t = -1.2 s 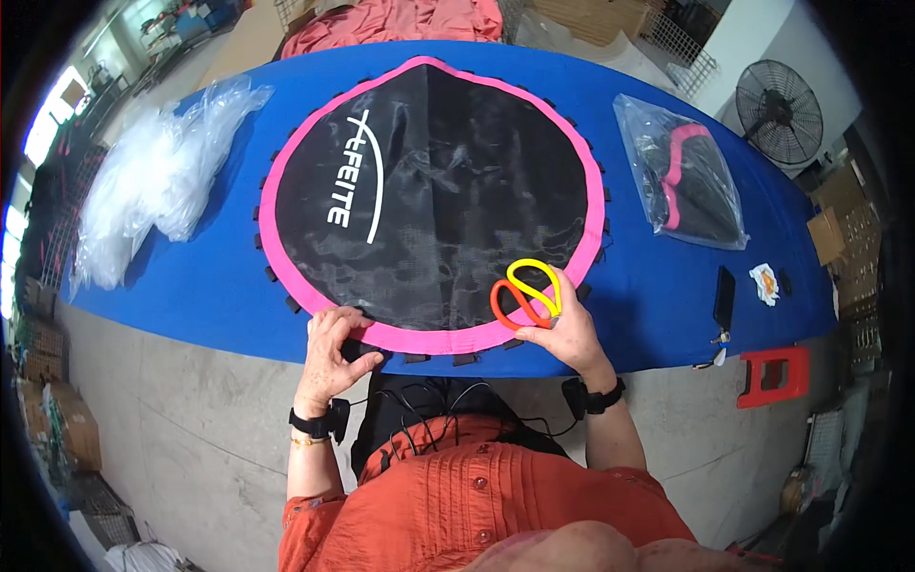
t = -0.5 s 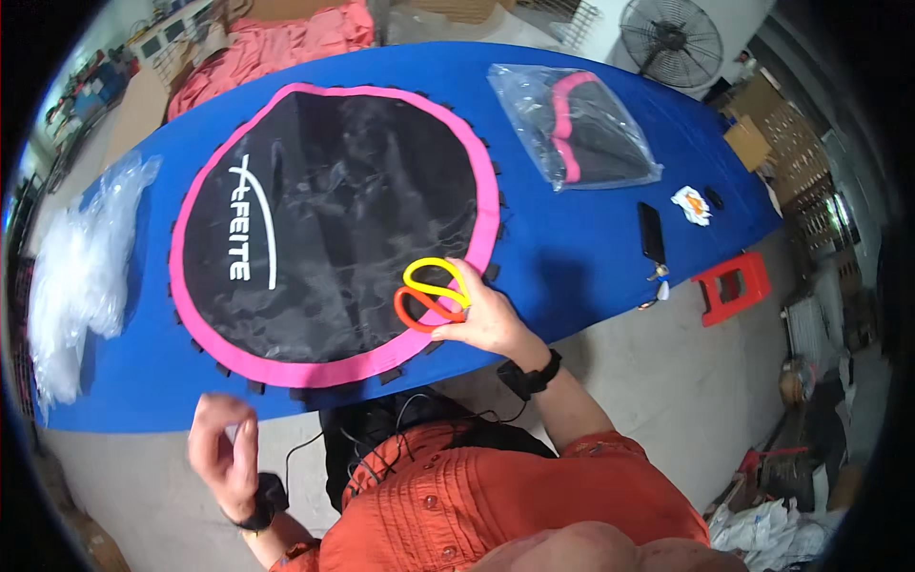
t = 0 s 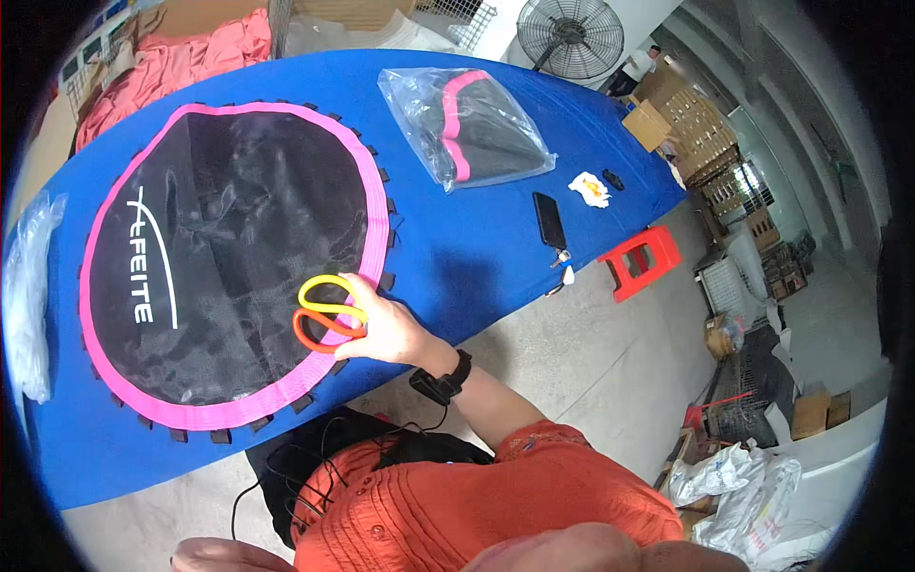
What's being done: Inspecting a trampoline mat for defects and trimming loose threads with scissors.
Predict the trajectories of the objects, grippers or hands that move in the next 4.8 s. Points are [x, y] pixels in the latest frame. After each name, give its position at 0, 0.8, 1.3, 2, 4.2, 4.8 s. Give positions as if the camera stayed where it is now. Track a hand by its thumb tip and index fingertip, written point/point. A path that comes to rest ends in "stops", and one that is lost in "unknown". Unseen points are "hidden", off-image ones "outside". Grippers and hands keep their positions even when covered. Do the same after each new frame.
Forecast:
scissors with yellow and orange handles: [335, 315] [332, 315] [337, 312] [382, 279] [246, 306] [266, 351]
right hand: [338, 359]/[343, 274] [338, 359]/[343, 274] [342, 353]/[347, 268] [381, 314]/[401, 243] [271, 320]/[238, 272] [292, 357]/[257, 310]

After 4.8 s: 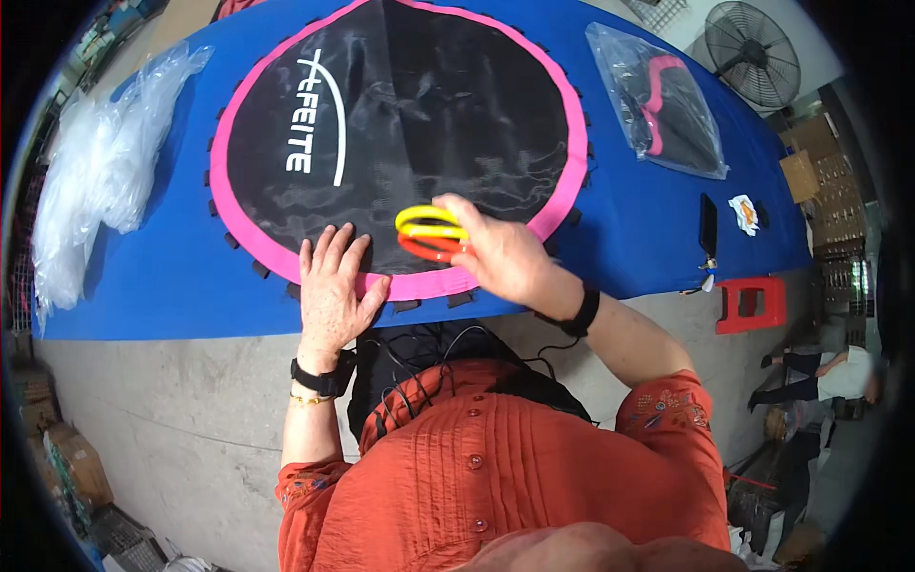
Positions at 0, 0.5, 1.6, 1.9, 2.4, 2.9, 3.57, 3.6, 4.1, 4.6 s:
scissors with yellow and orange handles: [436, 236] [553, 155] [543, 150] [471, 195] [556, 159] [566, 131] [530, 164] [517, 171] [442, 161] [553, 160]
right hand: [459, 252]/[446, 193] [553, 179]/[568, 133] [538, 178]/[556, 133] [481, 219]/[495, 161] [559, 187]/[581, 144] [565, 157]/[586, 122] [532, 192]/[551, 143] [522, 196]/[538, 146] [456, 188]/[460, 133] [556, 188]/[571, 140]

